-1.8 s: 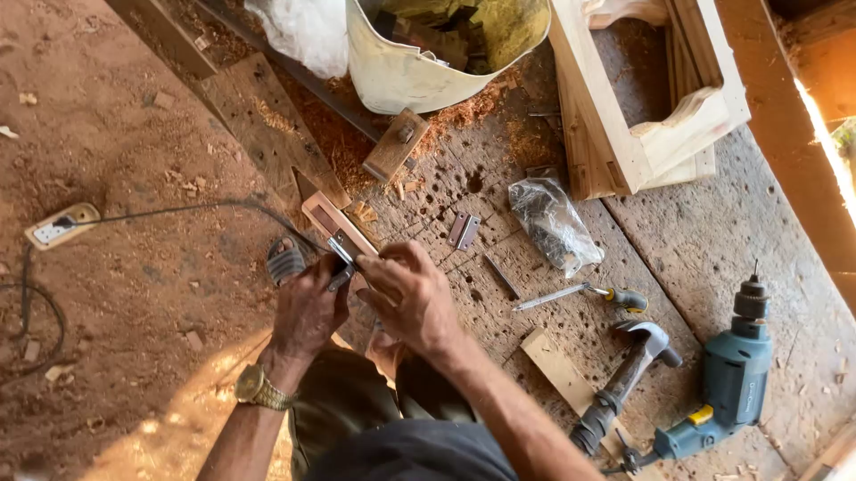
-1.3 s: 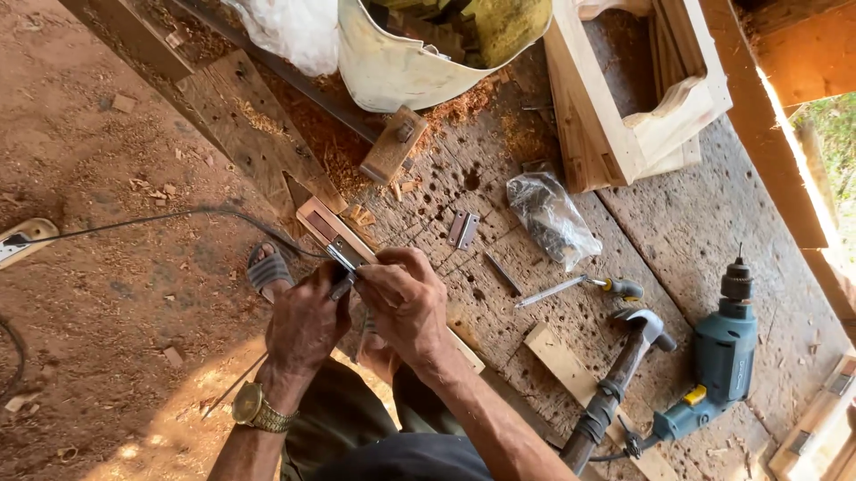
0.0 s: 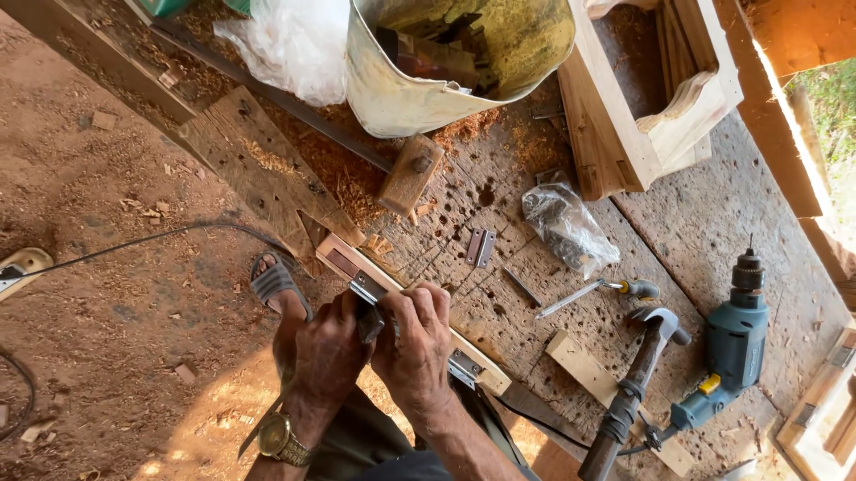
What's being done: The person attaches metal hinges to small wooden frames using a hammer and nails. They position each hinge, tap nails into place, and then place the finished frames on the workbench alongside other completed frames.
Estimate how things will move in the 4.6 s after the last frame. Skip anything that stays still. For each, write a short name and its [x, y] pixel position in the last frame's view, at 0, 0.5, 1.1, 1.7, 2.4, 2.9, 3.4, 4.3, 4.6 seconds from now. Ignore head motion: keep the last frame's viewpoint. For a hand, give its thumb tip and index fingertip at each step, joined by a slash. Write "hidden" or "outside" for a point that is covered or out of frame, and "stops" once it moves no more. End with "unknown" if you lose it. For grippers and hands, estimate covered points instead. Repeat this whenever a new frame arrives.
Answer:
steel try square with dark handle: [368, 325] [343, 298] [346, 306] [365, 318] [367, 320] [344, 305] [205, 268] [458, 218] [458, 218]
metal hinge: [365, 290] [371, 297] [363, 287] [367, 281] [368, 283] [380, 288] [396, 310] [360, 286] [378, 276]
left hand: [368, 316]/[356, 296] [342, 304]/[344, 289] [354, 306]/[350, 280] [370, 308]/[364, 290] [381, 309]/[363, 290] [353, 315]/[346, 305] [381, 259]/[366, 245] [370, 303]/[383, 280] [343, 293]/[370, 274]
right hand: [369, 312]/[378, 301] [381, 314]/[382, 304] [372, 306]/[381, 292] [395, 300]/[396, 302] [406, 295]/[408, 300] [398, 316]/[399, 309] [428, 313]/[445, 293] [570, 287]/[577, 282] [560, 275]/[576, 269]

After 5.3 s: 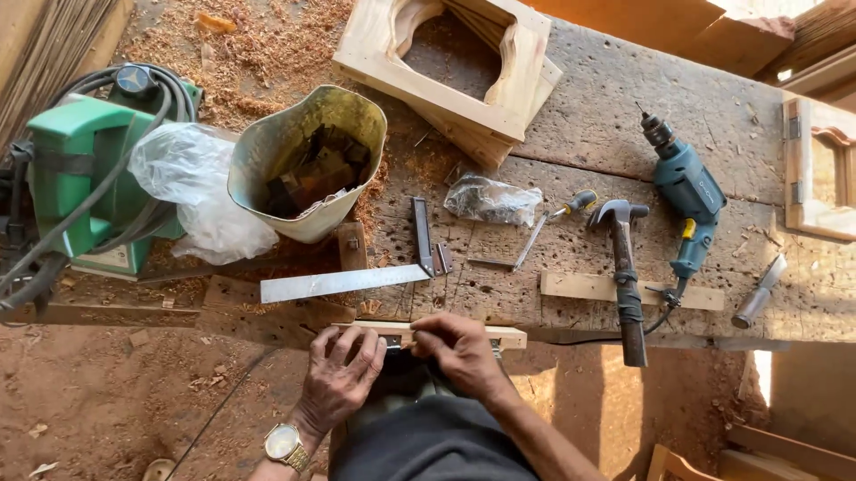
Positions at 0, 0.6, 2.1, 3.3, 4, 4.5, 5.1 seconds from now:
metal hinge: [392, 342] [390, 347] [376, 346] [371, 350] [367, 349] [385, 343] [369, 347]
left hand: [372, 352]/[385, 335] [371, 358]/[386, 339] [357, 356]/[365, 344] [357, 361]/[364, 347] [357, 361]/[364, 347] [361, 354]/[366, 347] [359, 351]/[362, 349]
right hand: [420, 337]/[413, 325] [403, 345]/[396, 338] [385, 345]/[376, 339] [380, 346]/[377, 341] [370, 340]/[382, 343] [384, 351]/[389, 322] [378, 340]/[374, 335]

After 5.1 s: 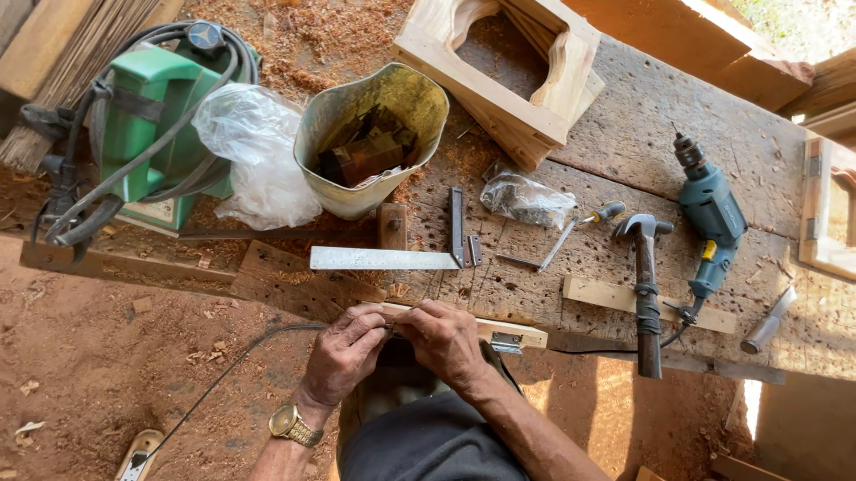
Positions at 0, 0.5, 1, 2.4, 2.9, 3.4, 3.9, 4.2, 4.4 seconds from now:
claw hammer: [646, 287] [646, 287] [644, 289] [439, 356] [448, 336] [471, 370] [453, 374] [447, 368] [479, 392]
metal hinge: [393, 330] [409, 328] [401, 333] [387, 322] [402, 314] [407, 327] [400, 334] stops
left hand: [384, 332]/[389, 329] [387, 330]/[390, 329] [384, 348]/[400, 336] [370, 319]/[371, 305] [368, 326]/[369, 313] [397, 332]/[396, 306] [381, 333]/[384, 325] [378, 327]/[373, 328] [379, 334]/[376, 323]
right hand: [402, 324]/[400, 318] [464, 311]/[467, 278] [634, 305]/[658, 290] [457, 394]/[439, 356] [458, 374]/[444, 338] [477, 405]/[471, 370] [465, 407]/[454, 366] [463, 404]/[451, 363] [491, 425]/[479, 400]

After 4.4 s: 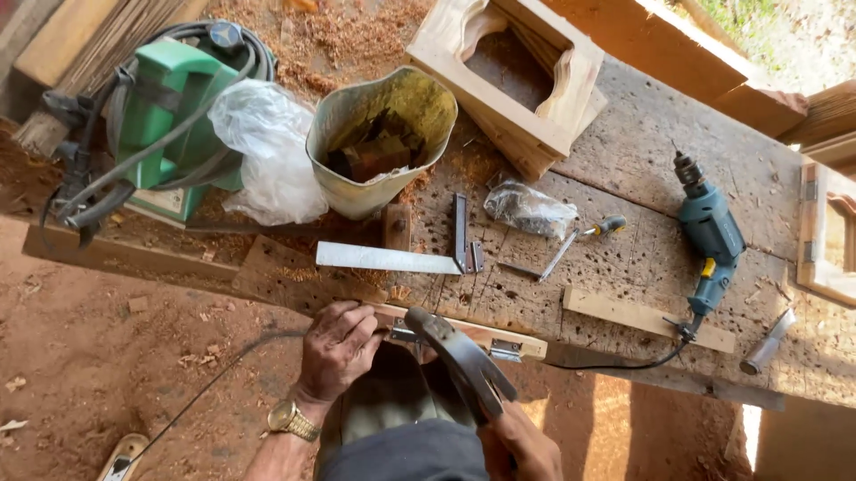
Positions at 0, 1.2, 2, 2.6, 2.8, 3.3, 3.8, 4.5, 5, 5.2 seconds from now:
claw hammer: [476, 385] [468, 388] [461, 371] [433, 358] [454, 367] [473, 394] [457, 370] [590, 287] [607, 290] [579, 281]
metal hinge: [403, 331] [399, 330] [398, 322] [397, 325] [400, 331] [400, 325] [404, 326] [395, 308] [375, 338] [370, 331]
left hand: [380, 328]/[377, 315] [378, 329]/[369, 321] [377, 321]/[373, 312] [379, 327]/[373, 319] [379, 327]/[371, 319] [381, 325]/[374, 317] [379, 323]/[373, 312] [390, 331]/[371, 333] [380, 325]/[376, 330] [373, 327]/[369, 338]
right hand: [487, 422]/[475, 396] [484, 393]/[460, 363] [486, 406]/[477, 414] [451, 402]/[439, 363] [473, 408]/[461, 382] [480, 429]/[482, 401] [472, 404]/[471, 374] [587, 308]/[603, 296] [586, 286]/[588, 264] [554, 231]/[556, 223]

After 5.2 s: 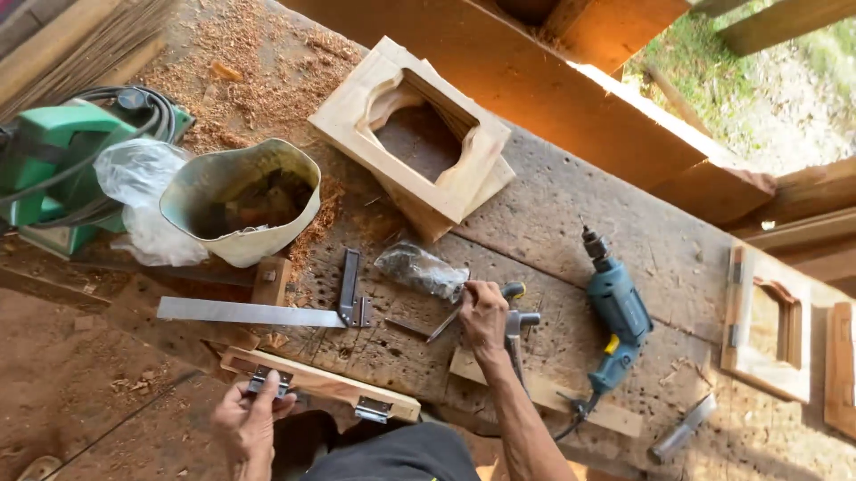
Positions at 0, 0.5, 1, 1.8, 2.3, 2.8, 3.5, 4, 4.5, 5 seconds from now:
metal hinge: [270, 382] [254, 381] [244, 387] [239, 393] [248, 391] [246, 392] stops
left hand: [272, 379]/[269, 389] [260, 373]/[260, 375] [252, 382]/[248, 390] [241, 396]/[249, 398] [254, 389]/[253, 402] [258, 387]/[257, 400] [255, 390]/[252, 409] stops
right hand: [465, 292]/[468, 284] [452, 297]/[451, 289] [464, 305]/[466, 307] [283, 381]/[272, 377] [272, 394]/[264, 390] [273, 393]/[266, 385] [276, 391]/[265, 391] [281, 385]/[272, 380] [271, 394]/[263, 389] [269, 398]/[266, 395]

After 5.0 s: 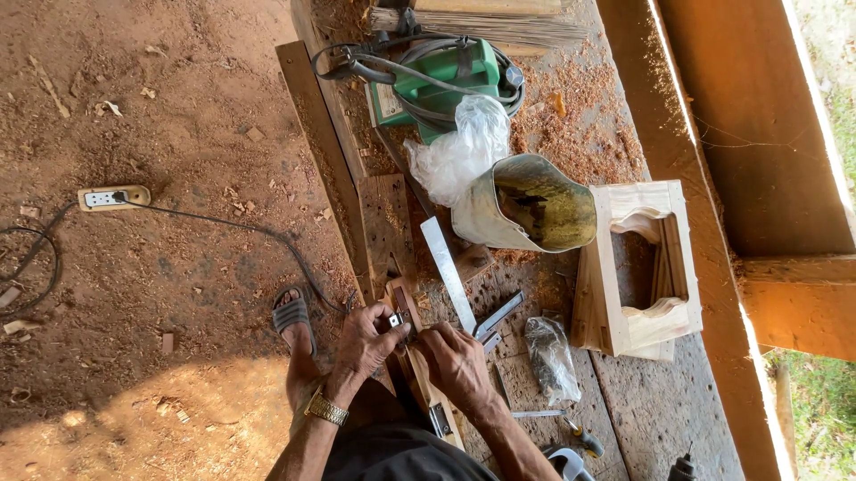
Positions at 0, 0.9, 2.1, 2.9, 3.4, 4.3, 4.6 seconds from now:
claw hammer: [566, 466] [566, 466] outside [494, 391] [488, 389] [473, 385] [469, 381]
left hand: [412, 328]/[393, 334] [409, 323]/[399, 324] [419, 304]/[407, 318] [414, 312]/[398, 312] [390, 319]/[390, 326] [414, 321]/[384, 325] [410, 323]/[389, 324]
right hand: [417, 343]/[419, 339] [414, 333]/[418, 331] outside [481, 416]/[499, 382] [481, 418]/[487, 379] [474, 419]/[472, 386] [473, 416]/[466, 386]

